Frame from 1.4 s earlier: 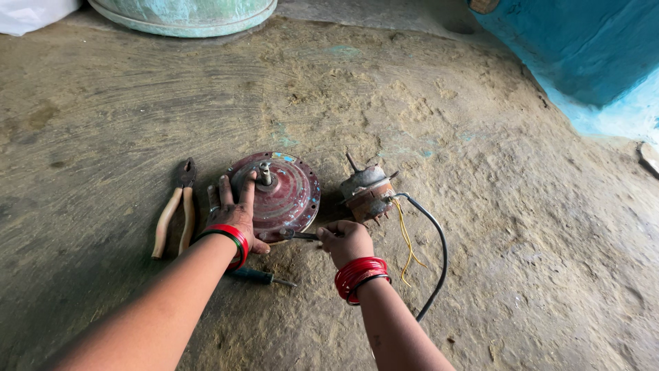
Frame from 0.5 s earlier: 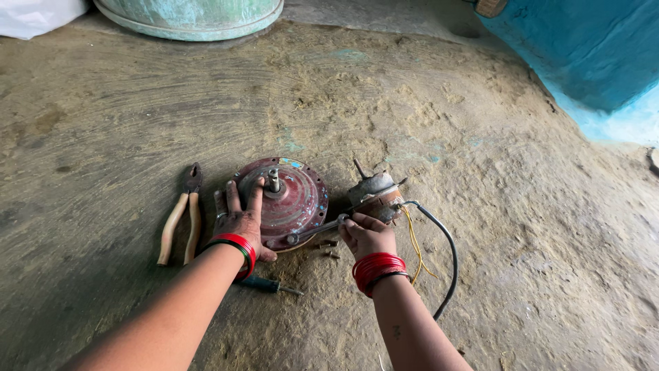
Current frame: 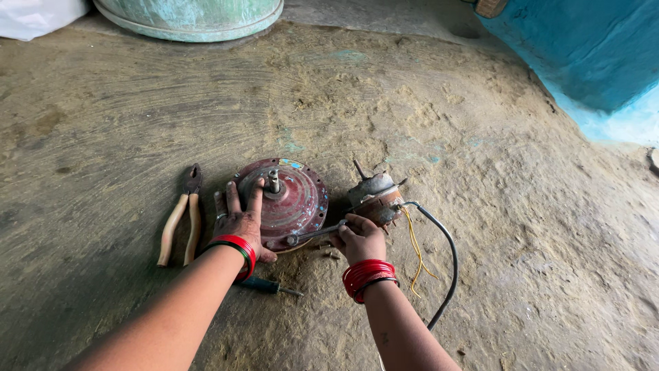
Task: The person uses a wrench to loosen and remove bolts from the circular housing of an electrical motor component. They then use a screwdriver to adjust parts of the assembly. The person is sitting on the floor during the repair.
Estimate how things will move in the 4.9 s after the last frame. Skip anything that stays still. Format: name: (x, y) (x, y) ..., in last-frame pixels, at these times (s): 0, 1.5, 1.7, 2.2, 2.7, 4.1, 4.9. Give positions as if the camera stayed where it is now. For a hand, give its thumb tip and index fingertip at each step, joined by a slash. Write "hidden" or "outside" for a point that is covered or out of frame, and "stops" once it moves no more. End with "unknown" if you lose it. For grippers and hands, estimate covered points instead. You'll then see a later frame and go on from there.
silver open-ended wrench: (318, 232) (305, 263) (293, 271) (279, 269) (312, 255) (307, 254) (320, 259)
right hand: (342, 223)/(344, 214) (332, 304)/(327, 285) (294, 289)/(295, 311) (266, 289)/(262, 314) (326, 264)/(330, 269) (314, 261)/(317, 265) (330, 272)/(337, 281)

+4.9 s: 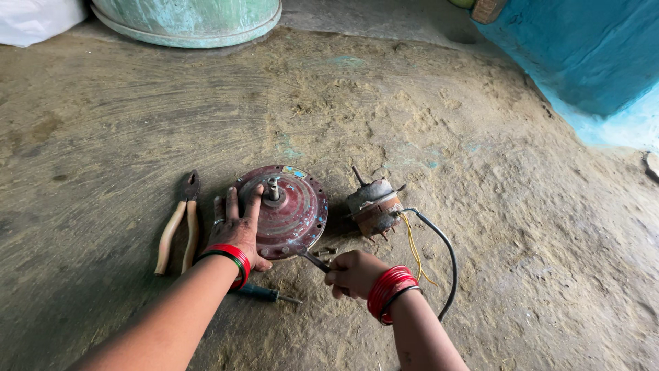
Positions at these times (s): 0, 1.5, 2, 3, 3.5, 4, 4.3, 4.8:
silver open-ended wrench: (320, 265) (303, 257) (279, 265) (222, 264) (180, 256) (184, 266) (185, 268) (183, 274)
left hand: (269, 270)/(258, 185) (234, 269)/(237, 250) (206, 280)/(212, 279) (231, 273)/(227, 288) (188, 250)/(200, 258) (189, 263)/(203, 272) (190, 265)/(203, 273) (191, 269)/(203, 278)
right hand: (331, 277)/(337, 287) (301, 272)/(305, 277) (276, 282)/(274, 285) (216, 285)/(216, 285) (269, 261)/(288, 254) (271, 258)/(288, 255) (277, 256)/(284, 248) (275, 256)/(287, 245)

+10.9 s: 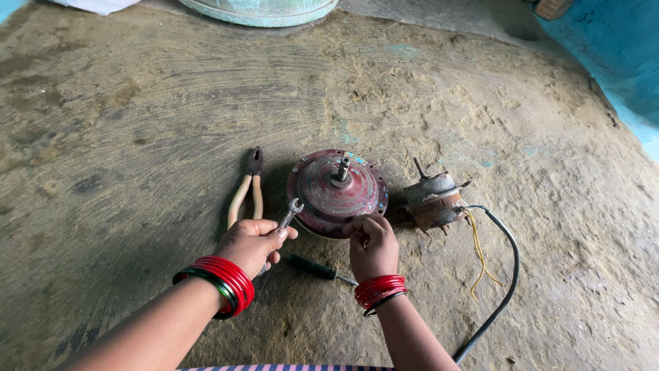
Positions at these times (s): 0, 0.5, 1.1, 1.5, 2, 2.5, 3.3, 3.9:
small metal bolt: (352, 229) (358, 216) (353, 191) (342, 199) (349, 192) (381, 219) (404, 244) (391, 244)
right hand: (356, 232)/(351, 227) (357, 219)/(360, 213) (353, 199)/(348, 178) (339, 211)/(346, 192) (343, 205)/(353, 179) (424, 197)/(377, 187) (405, 248)/(404, 236) (396, 251)/(394, 233)

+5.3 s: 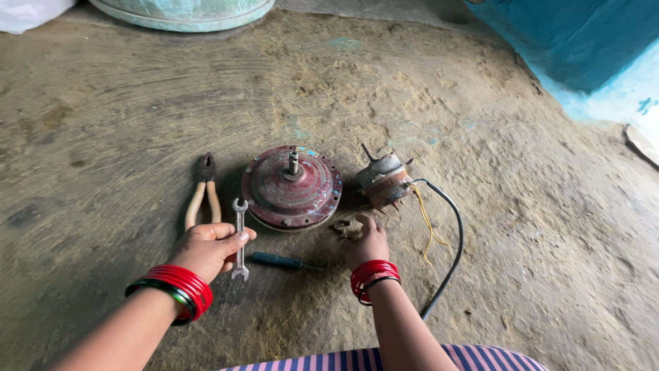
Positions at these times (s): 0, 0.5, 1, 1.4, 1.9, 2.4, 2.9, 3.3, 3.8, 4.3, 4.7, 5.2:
silver open-ended wrench: (240, 240) (246, 241) (251, 243) (255, 247) (263, 246) (288, 241) (310, 240) (306, 245) (303, 247) (305, 243) (310, 232) (315, 215)
left hand: (246, 232)/(255, 239) (251, 235)/(255, 240) (253, 237)/(252, 236) (254, 237)/(253, 241) (255, 234)/(256, 242) (253, 239)/(253, 231) (252, 258)/(251, 229) (254, 266)/(260, 213) (255, 268)/(276, 220) (237, 265)/(276, 218) (238, 265)/(276, 218) (244, 265)/(276, 216)
right hand: (346, 243)/(361, 217) (340, 236)/(357, 207) (332, 229)/(338, 210) (308, 233)/(312, 229) (273, 259)/(271, 266) (300, 244)/(300, 256) (315, 243)/(310, 252) (311, 249)/(307, 257) (303, 251)/(299, 260) (307, 247)/(305, 252) (314, 234)/(321, 239) (321, 209)/(332, 210)

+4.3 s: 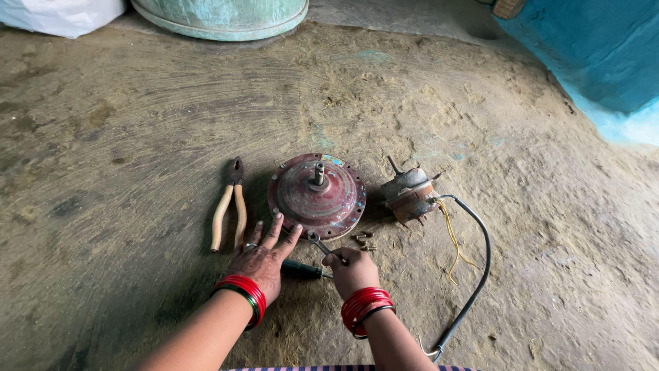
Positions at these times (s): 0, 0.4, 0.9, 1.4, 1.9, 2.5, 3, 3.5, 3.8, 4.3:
silver open-ended wrench: (328, 253) (333, 241) (339, 225) (315, 262) (307, 260) (306, 260) (331, 250) (335, 229) (335, 229) (317, 252)
left hand: (262, 271)/(301, 227) (263, 271)/(301, 226) (269, 271)/(301, 224) (267, 272)/(302, 224) (276, 275)/(300, 224) (268, 270)/(301, 223) (262, 274)/(302, 225) (267, 274)/(298, 227) (267, 274)/(299, 227) (288, 253)/(293, 222)
right hand: (330, 257)/(328, 261) (337, 244)/(343, 249) (345, 219)/(356, 221) (312, 272)/(308, 278) (302, 264)/(297, 271) (300, 264)/(294, 272) (335, 255)/(333, 267) (342, 241)/(358, 240) (343, 232)/(347, 234) (322, 267)/(317, 266)

